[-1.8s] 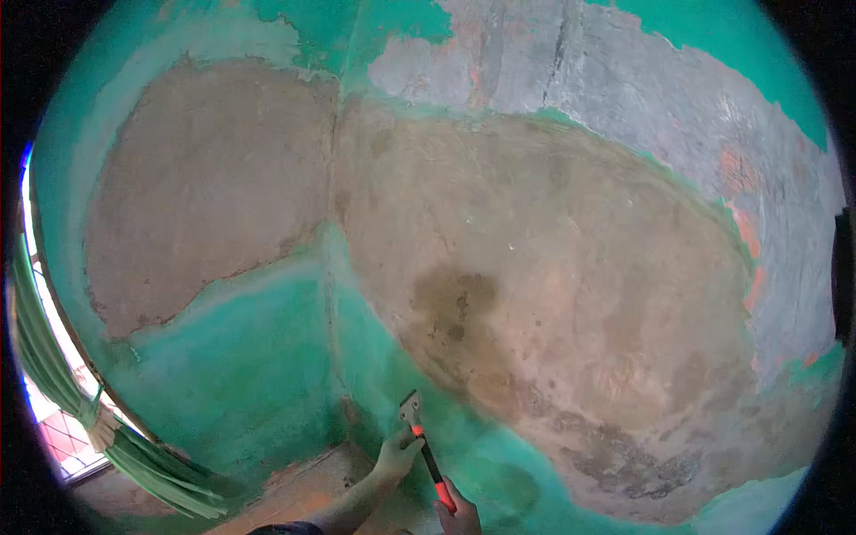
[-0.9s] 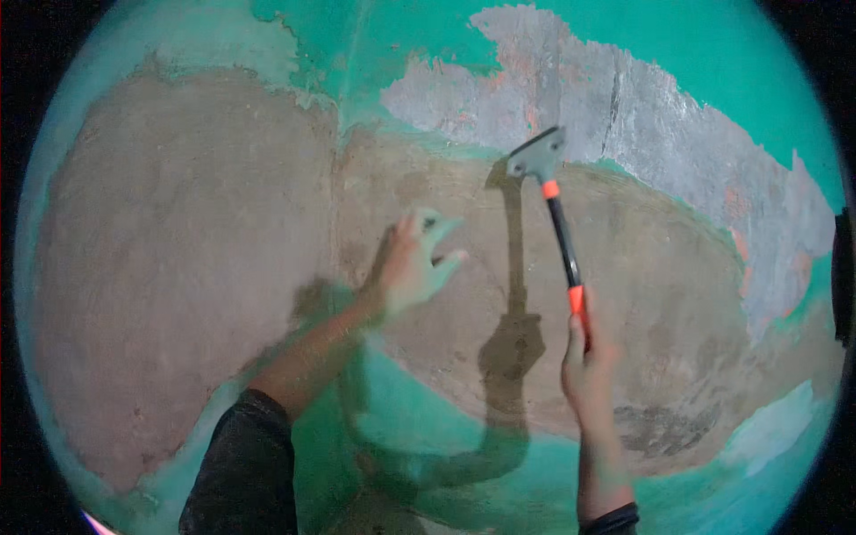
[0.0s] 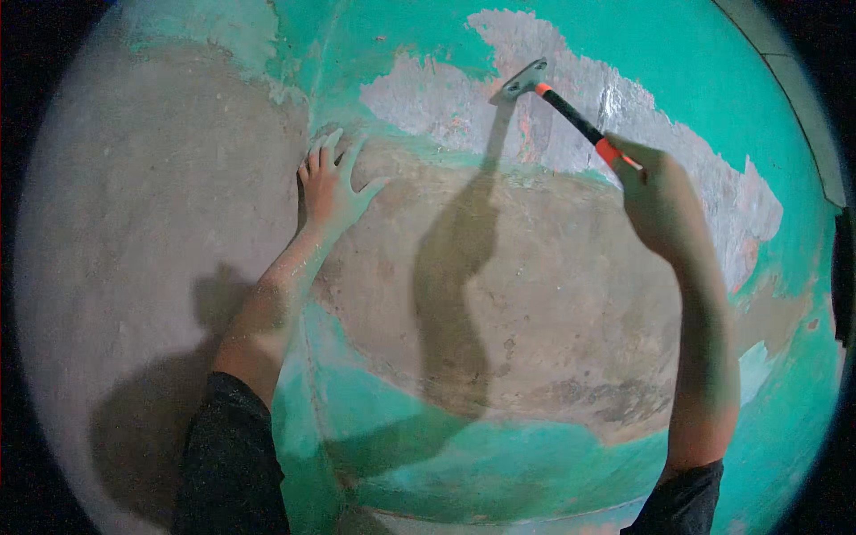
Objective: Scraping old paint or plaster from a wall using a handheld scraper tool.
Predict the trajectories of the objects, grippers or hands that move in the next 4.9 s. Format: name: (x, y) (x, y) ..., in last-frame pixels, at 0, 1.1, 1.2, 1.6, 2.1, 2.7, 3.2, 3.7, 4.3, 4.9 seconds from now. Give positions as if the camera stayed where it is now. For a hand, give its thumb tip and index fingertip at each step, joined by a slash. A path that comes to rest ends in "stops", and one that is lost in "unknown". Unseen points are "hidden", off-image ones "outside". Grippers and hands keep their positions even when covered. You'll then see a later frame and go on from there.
scraper with orange and black handle: (571, 115) (560, 97) (562, 94) (556, 89) (549, 77) (567, 78) (556, 72) (553, 67) (556, 80) (560, 80)
right hand: (621, 164)/(611, 145) (615, 146)/(604, 123) (624, 138)/(610, 118) (609, 137)/(593, 116) (600, 124)/(589, 106) (615, 103)/(596, 89) (602, 105)/(589, 89) (600, 102)/(592, 98) (609, 123)/(591, 104) (610, 118)/(598, 104)

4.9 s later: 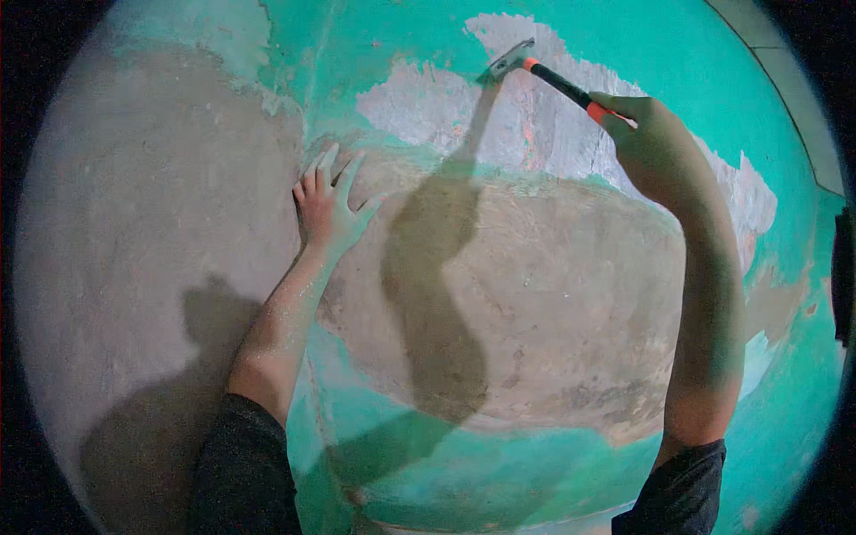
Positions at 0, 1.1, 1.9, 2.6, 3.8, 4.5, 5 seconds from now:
scraper with orange and black handle: (560, 84) (552, 81) (553, 76) (547, 70) stops
right hand: (613, 122)/(599, 108) (610, 113)/(590, 98) (601, 109)/(590, 98) (600, 96)/(584, 85) (589, 94)/(575, 77) (603, 100)/(586, 92) (600, 98)/(576, 85)

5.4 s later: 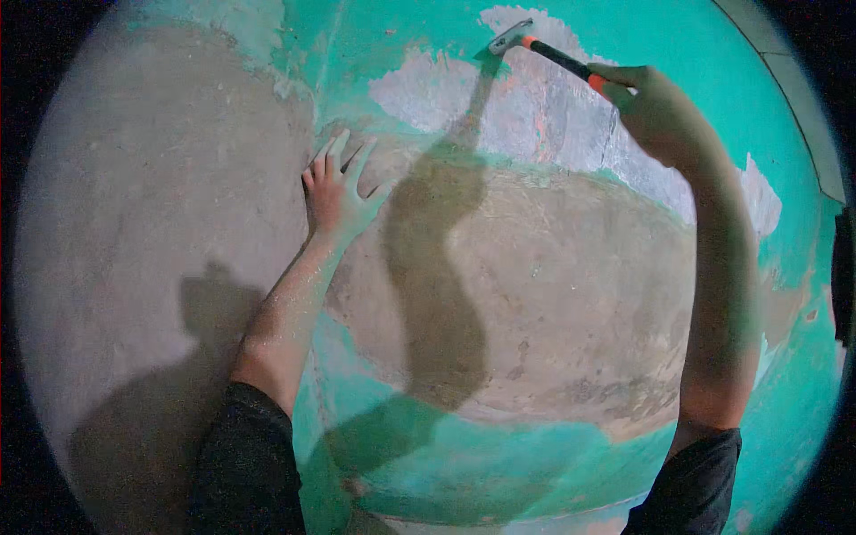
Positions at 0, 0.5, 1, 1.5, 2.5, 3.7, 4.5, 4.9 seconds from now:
scraper with orange and black handle: (559, 59) (552, 54) (554, 56) (555, 53) (548, 38) (533, 30) (582, 89) (583, 90)
right hand: (608, 89)/(594, 75) (602, 72)/(583, 65) (616, 94)/(592, 88) (602, 66)/(583, 53) (584, 52)/(563, 39) (571, 40)/(551, 34) (636, 123)/(617, 109) (639, 131)/(626, 122)

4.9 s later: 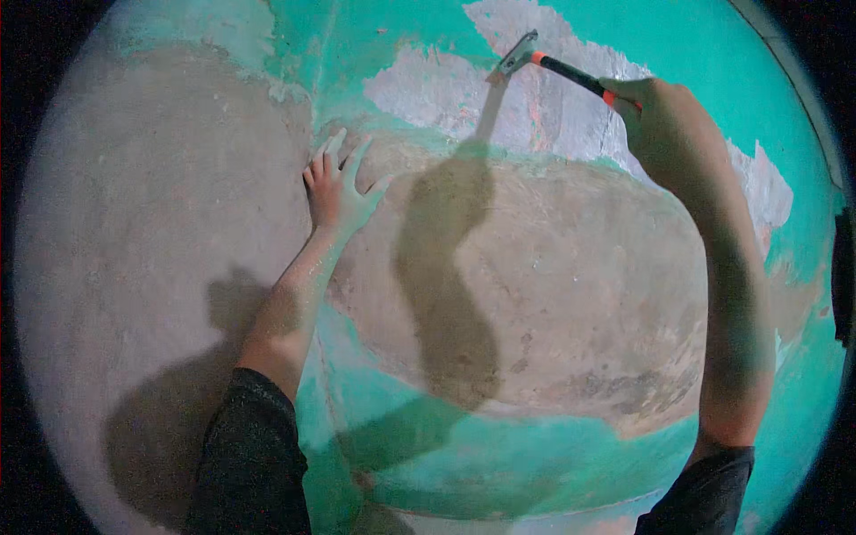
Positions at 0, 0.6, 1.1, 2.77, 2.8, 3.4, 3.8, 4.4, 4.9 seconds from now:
scraper with orange and black handle: (571, 75) (582, 92) (578, 89) (554, 59) (561, 66) (564, 102) (552, 87) (555, 96) (551, 86)
right hand: (632, 114)/(620, 105) (633, 121)/(619, 109) (625, 119)/(618, 112) (604, 92)/(603, 93) (607, 90)/(609, 93) (613, 145)/(609, 140) (598, 125)/(598, 127) (602, 132)/(597, 130) (604, 117)/(602, 119)

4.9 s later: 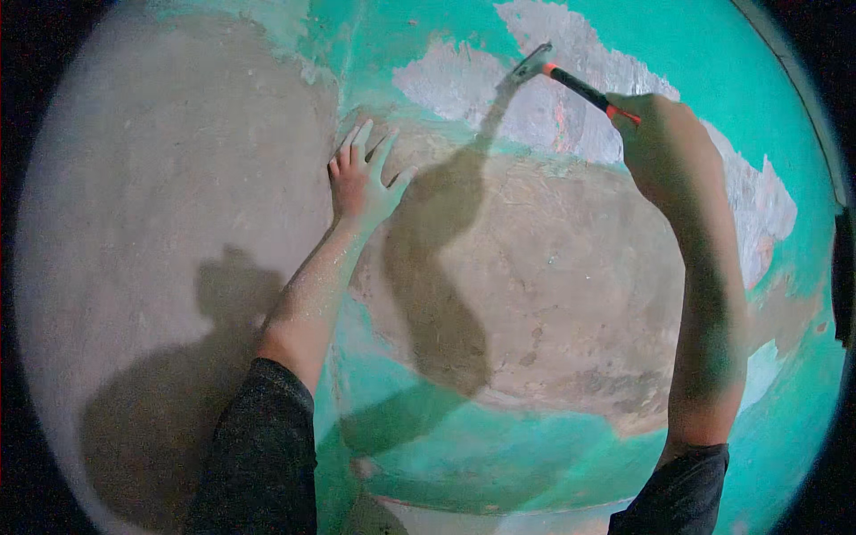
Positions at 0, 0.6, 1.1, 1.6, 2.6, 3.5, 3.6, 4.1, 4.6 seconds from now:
scraper with orange and black handle: (578, 87) (566, 84) (555, 116) (566, 120) (547, 112) (541, 104) (535, 97) (530, 115) (530, 103)
left hand: (410, 170)/(395, 130) (408, 170)/(392, 129) (423, 148)/(397, 111) (496, 104)/(460, 35) (495, 95)/(500, 84) (492, 87)/(499, 73) (489, 84)/(497, 72) (482, 87)/(491, 76) (479, 83)/(491, 67)
right hand: (627, 121)/(624, 122) (611, 120)/(607, 117) (601, 164)/(593, 155) (610, 169)/(604, 172) (595, 154)/(585, 133) (587, 146)/(574, 123) (585, 140)/(569, 115) (576, 191)/(566, 148) (580, 163)/(570, 124)

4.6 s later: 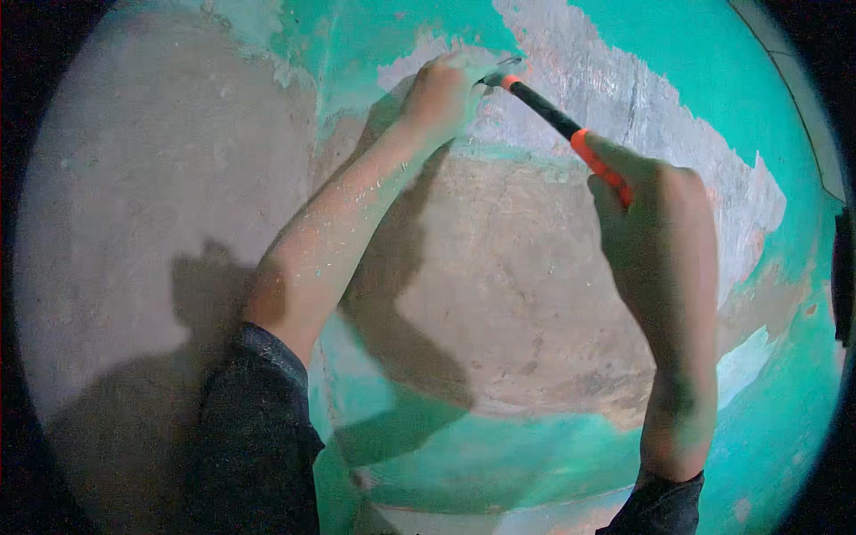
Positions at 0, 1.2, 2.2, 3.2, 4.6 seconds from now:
scraper with orange and black handle: (543, 108) (535, 95) (546, 103) (553, 84) (574, 305)
left hand: (480, 83)/(494, 66) (481, 73)/(497, 61) (507, 70)/(511, 56) (515, 55)/(517, 43) (519, 276)/(504, 257)
right hand: (607, 183)/(595, 138) (595, 164)/(585, 122) (578, 193)/(573, 152) (590, 173)/(588, 148) (586, 386)/(599, 345)

